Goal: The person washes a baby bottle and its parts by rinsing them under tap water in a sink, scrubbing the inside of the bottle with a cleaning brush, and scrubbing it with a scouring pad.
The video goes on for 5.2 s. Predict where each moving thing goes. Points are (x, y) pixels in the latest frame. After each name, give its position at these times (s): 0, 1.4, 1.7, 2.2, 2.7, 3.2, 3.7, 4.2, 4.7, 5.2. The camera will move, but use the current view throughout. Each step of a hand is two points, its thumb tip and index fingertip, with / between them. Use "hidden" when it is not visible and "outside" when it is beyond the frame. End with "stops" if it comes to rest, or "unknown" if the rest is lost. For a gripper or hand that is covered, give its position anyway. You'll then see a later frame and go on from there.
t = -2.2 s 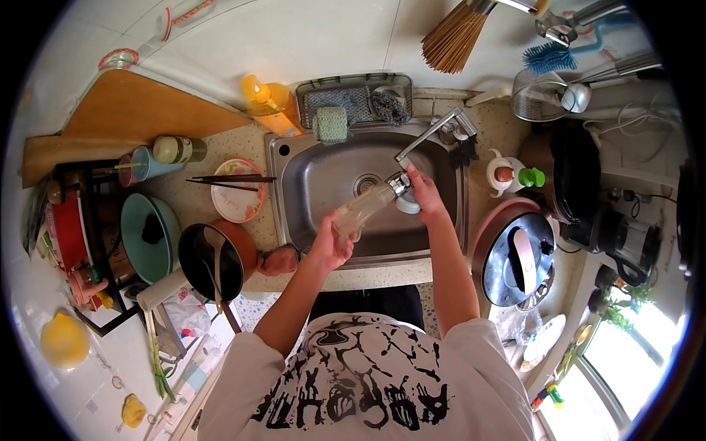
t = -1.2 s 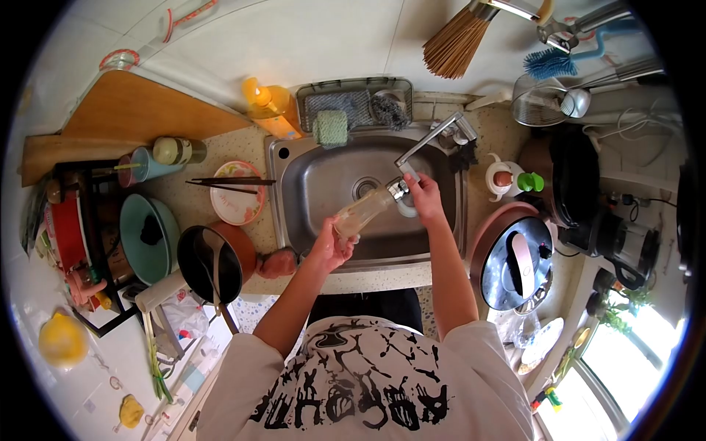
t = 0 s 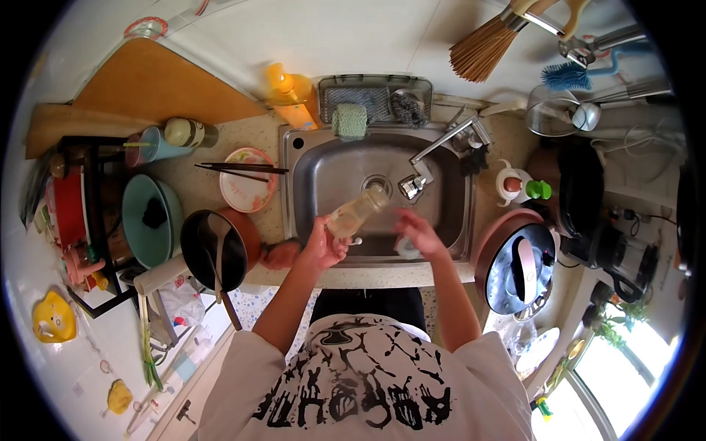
clear baby bottle: (357, 212) (365, 223) (364, 225) (363, 227) (367, 224) (366, 228) (357, 219) (355, 211) (370, 210) (391, 201)
white bottle handle ring: (351, 239) (310, 210) (306, 209) (308, 211) (332, 217) (350, 213) (348, 203) (355, 207) (357, 186) (383, 188)
pale blue bottle collar with nipple: (407, 247) (379, 247) (380, 245) (381, 244) (381, 243) (384, 250) (411, 229) (409, 216) (432, 224) (438, 206)
left hand: (328, 214)/(349, 222) (309, 217)/(324, 217) (304, 217)/(322, 216) (311, 219)/(325, 217) (342, 227)/(339, 227) (362, 231)/(360, 231) (355, 219)/(362, 217) (337, 210)/(367, 202) (371, 221)/(374, 199) (392, 219)/(380, 195)
right hand: (400, 226)/(394, 212) (365, 225)/(371, 206) (368, 223)/(371, 210) (375, 218)/(367, 216) (381, 209)/(366, 219) (375, 215)/(367, 221) (408, 195)/(407, 192) (403, 190)/(411, 177) (420, 203)/(432, 172) (433, 152)/(454, 120)

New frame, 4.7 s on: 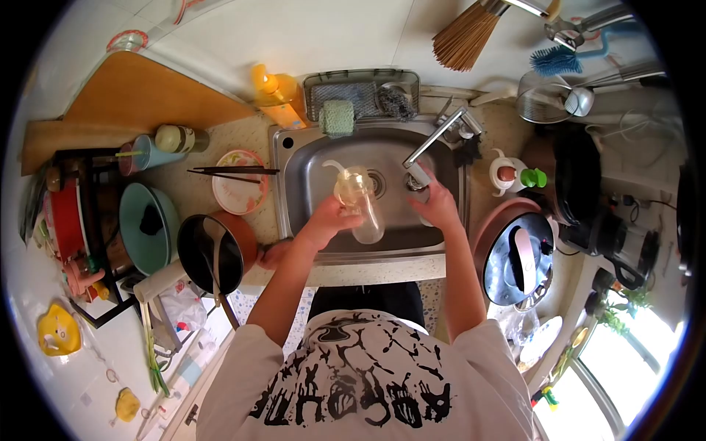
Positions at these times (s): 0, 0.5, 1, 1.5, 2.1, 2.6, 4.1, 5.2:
clear baby bottle: (361, 206) (384, 196) (397, 187) (398, 186) (357, 210) (339, 218) (354, 203) (354, 227)
white bottle handle ring: (346, 183) (375, 183) (385, 173) (386, 173) (341, 193) (331, 187) (329, 190) (344, 209)
pale blue bottle collar with nipple: (426, 217) (431, 199) (436, 181) (436, 174) (426, 209) (404, 210) (409, 213) (414, 205)
left hand: (362, 218)/(365, 194) (386, 214)/(373, 190) (396, 200)/(384, 178) (397, 198)/(387, 176) (357, 222)/(358, 203) (319, 230)/(350, 193) (363, 223)/(342, 199) (357, 219)/(353, 228)
right hand: (413, 196)/(423, 164) (424, 145)/(444, 112) (423, 159)/(432, 121) (421, 152)/(439, 110) (430, 185)/(424, 181) (400, 206)/(402, 203) (418, 198)/(412, 199) (407, 212)/(418, 194)

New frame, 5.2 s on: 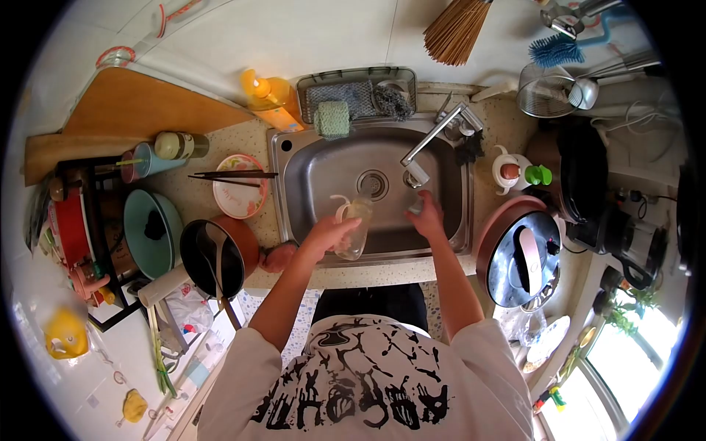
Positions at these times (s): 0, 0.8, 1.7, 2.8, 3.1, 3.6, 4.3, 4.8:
clear baby bottle: (354, 229) (344, 226) (358, 228) (399, 223) (396, 210) (393, 214) stops
blue bottle brush: (574, 46) (574, 46) (574, 46) (574, 46) (574, 46) (562, 36) (601, 110) (633, 151)
left hand: (357, 221)/(353, 230) (335, 223)/(350, 219) (347, 223)/(364, 215) (359, 235)/(379, 201) (349, 222)/(370, 198) (345, 223)/(370, 202) (354, 228)/(377, 203) (350, 227)/(372, 202)
right hand: (409, 213)/(420, 194) (407, 202)/(417, 184) (392, 230)/(390, 221) (404, 276)/(425, 216) (611, 91)/(616, 73) (585, 43)/(586, 33) (603, 116)/(599, 116) (657, 174)/(637, 165)

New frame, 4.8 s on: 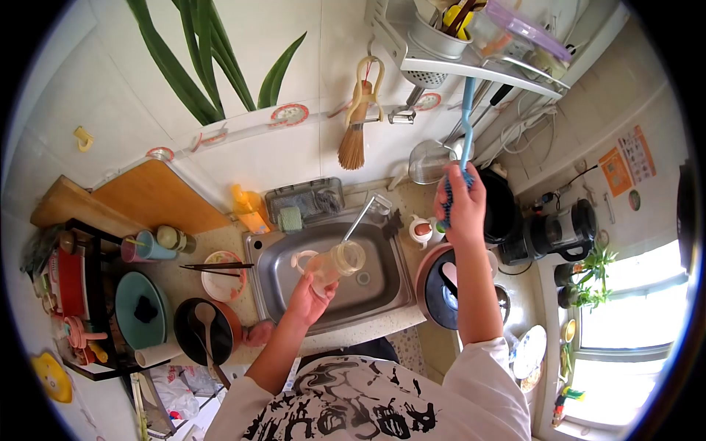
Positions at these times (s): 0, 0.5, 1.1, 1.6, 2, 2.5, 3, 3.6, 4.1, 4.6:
clear baby bottle: (335, 265) (347, 267) (330, 261) (321, 254) (329, 264) (328, 272) (323, 281) (326, 282) (324, 279) (320, 287)
white bottle handle ring: (307, 261) (303, 257) (283, 250) (271, 241) (277, 243) (279, 250) stops
blue bottle brush: (463, 165) (444, 225) (381, 239) (385, 234) (380, 254) (377, 263) (374, 282) stops
left hand: (309, 272)/(321, 260) (317, 277)/(320, 257) (296, 272)/(305, 252) (292, 256)/(302, 243) (305, 260)/(307, 251) (300, 258)/(309, 259) (297, 263)/(307, 264) (300, 269)/(306, 267) (301, 268)/(306, 264) (299, 275)/(304, 271)
right hand: (455, 166)/(446, 170) (440, 230)/(423, 226) (398, 250)/(403, 235) (410, 234)/(415, 213) (404, 258)/(405, 242) (410, 266)/(407, 256) (405, 305)/(404, 295) (405, 293)/(402, 287) (404, 291)/(404, 283) (402, 283)/(403, 275)

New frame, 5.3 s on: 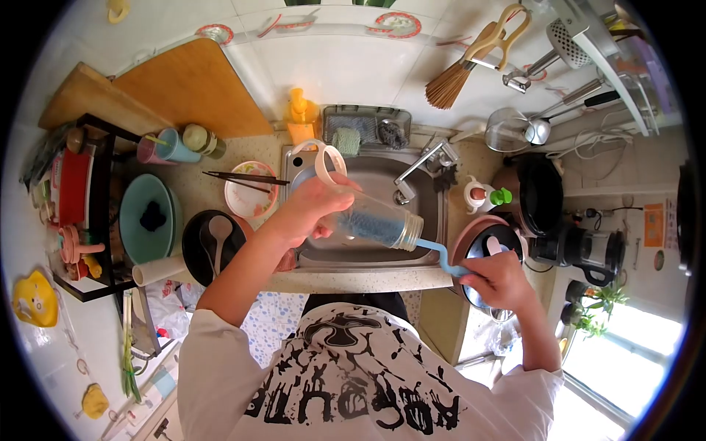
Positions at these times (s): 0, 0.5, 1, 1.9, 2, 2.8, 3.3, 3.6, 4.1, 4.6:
clear baby bottle: (375, 222) (369, 225) (379, 234) (368, 237) (368, 231) (363, 221) (365, 211) (371, 231) (378, 259) (378, 235)
white bottle handle ring: (329, 164) (322, 168) (337, 174) (332, 184) (329, 177) (325, 169) (321, 163) (319, 178) (324, 217) (328, 176)
blue bottle brush: (421, 243) (422, 245) (417, 250) (407, 240) (405, 237) (412, 238) (414, 228) (417, 245) (418, 260) (423, 256)
left hand: (348, 195)/(354, 192) (338, 203)/(344, 194) (355, 218)/(360, 206) (350, 219)/(354, 213) (346, 214)/(352, 210) (342, 192)/(347, 197) (342, 189)/(344, 191) (348, 240)/(353, 201) (352, 279)/(365, 237) (356, 239)/(361, 204)
right hand: (467, 273)/(467, 267) (475, 282)/(475, 273) (455, 274)/(458, 269) (442, 246)/(450, 242) (433, 252)/(444, 250) (453, 271)/(459, 264) (464, 255)/(467, 251) (457, 266)/(459, 263) (451, 264)/(455, 259) (462, 296)/(472, 283)

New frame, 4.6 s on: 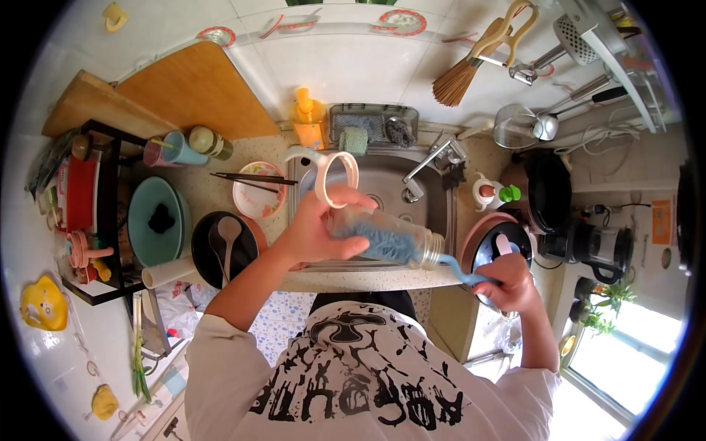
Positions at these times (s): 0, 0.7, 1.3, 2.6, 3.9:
clear baby bottle: (387, 237) (397, 207) (408, 218) (408, 219) (364, 197)
white bottle handle ring: (335, 179) (354, 147) (369, 154) (375, 158) (320, 180)
blue bottle brush: (432, 257) (448, 226) (455, 234) (435, 229) (501, 228)
left hand: (364, 241)/(369, 206) (384, 170)/(373, 190) (403, 181)/(390, 200) (401, 184)/(388, 199) (331, 180)/(341, 189)
right hand: (472, 297)/(481, 283) (497, 259)/(496, 249) (493, 264)/(491, 252) (465, 245)/(472, 244) (543, 280)/(548, 257)

